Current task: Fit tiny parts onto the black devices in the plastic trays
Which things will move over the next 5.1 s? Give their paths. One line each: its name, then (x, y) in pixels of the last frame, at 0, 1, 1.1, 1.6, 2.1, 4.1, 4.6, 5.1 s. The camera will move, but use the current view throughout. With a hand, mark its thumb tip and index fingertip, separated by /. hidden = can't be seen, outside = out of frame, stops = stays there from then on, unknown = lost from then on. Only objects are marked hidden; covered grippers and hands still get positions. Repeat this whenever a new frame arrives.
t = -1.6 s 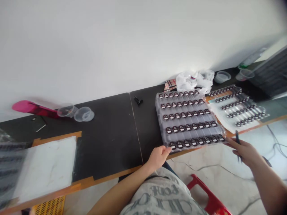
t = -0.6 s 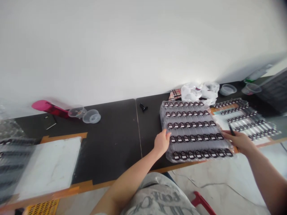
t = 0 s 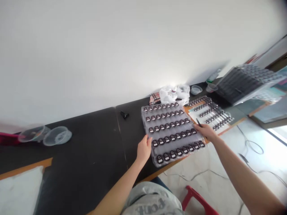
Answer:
black tweezers: (200, 124) (200, 125) (200, 125) (199, 124) (200, 125) (212, 145) (212, 144) (213, 148)
right hand: (193, 126)/(194, 129) (193, 127)/(193, 128) (193, 126)/(193, 128) (193, 126)/(194, 128) (194, 127)/(195, 129) (204, 142)/(205, 144) (205, 141)/(204, 143) (203, 143)/(206, 145)

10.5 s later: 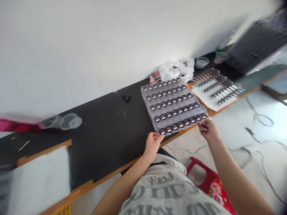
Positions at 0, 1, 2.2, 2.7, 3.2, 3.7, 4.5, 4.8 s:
black tweezers: (206, 125) (207, 126) (213, 123) stops
left hand: (164, 134)/(158, 136) (164, 135)/(157, 136) (168, 135)/(162, 138) (168, 134)/(162, 139) (174, 136)/(170, 138) (180, 132)/(176, 136) (181, 130)/(179, 133) (178, 129)/(179, 132)
right hand: (205, 117)/(202, 118) (204, 118)/(207, 121) (206, 117)/(211, 119) stops

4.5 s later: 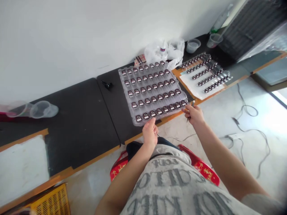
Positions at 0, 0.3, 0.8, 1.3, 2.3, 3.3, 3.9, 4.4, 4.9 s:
black tweezers: (191, 110) (191, 110) (192, 110) (191, 110) (191, 111) (188, 131) (145, 138) (109, 142) (64, 156)
left hand: (155, 117)/(155, 121) (152, 116)/(155, 120) (153, 117)/(156, 121) (152, 117)/(155, 121) (147, 129)/(148, 132) (135, 135)/(137, 136) (109, 145)/(117, 145) (65, 152)/(76, 153) (71, 165)/(82, 165)
right hand: (184, 106)/(189, 106) (184, 106)/(189, 106) (184, 106)/(190, 107) (184, 106)/(189, 106) (184, 107)/(189, 107) (182, 129)/(183, 132) (142, 140)/(147, 142) (106, 146)/(111, 148) unknown

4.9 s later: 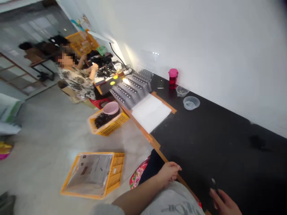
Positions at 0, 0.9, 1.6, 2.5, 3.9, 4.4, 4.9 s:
black tweezers: (175, 142) (144, 98) (141, 96) (149, 97) hidden hidden (162, 120)
clear plastic tray of black devices: (129, 91) (133, 94) (129, 94) (131, 88) (187, 143) (183, 132) (166, 114)
left hand: (183, 165)/(181, 170) (120, 84)/(119, 87) (121, 85)/(120, 88) (123, 81)/(123, 83) (170, 131)/(168, 131) (171, 133)/(169, 132) (127, 93)/(129, 94)

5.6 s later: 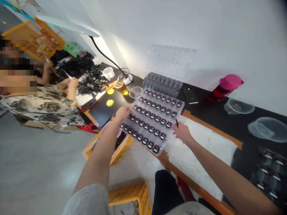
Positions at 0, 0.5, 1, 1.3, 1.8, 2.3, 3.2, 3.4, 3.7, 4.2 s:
black tweezers: (177, 124) (175, 123) (175, 122) (175, 122) (182, 124) (241, 153) (248, 167) (243, 165) stops
clear plastic tray of black devices: (150, 121) (150, 121) (148, 121) (146, 120) (151, 119) (201, 144) (210, 153) stops
left hand: (131, 109)/(130, 112) (130, 109)/(129, 112) (129, 108)/(127, 111) (129, 108)/(127, 110) (131, 107)/(128, 107) (170, 124)/(165, 125) (182, 139)/(177, 138) stops
right hand: (172, 123)/(172, 127) (172, 123)/(175, 127) (172, 123)/(173, 127) (172, 123)/(173, 127) (180, 124)/(180, 129) (235, 155)/(236, 161) (247, 168)/(246, 171) (243, 167)/(242, 170) stops

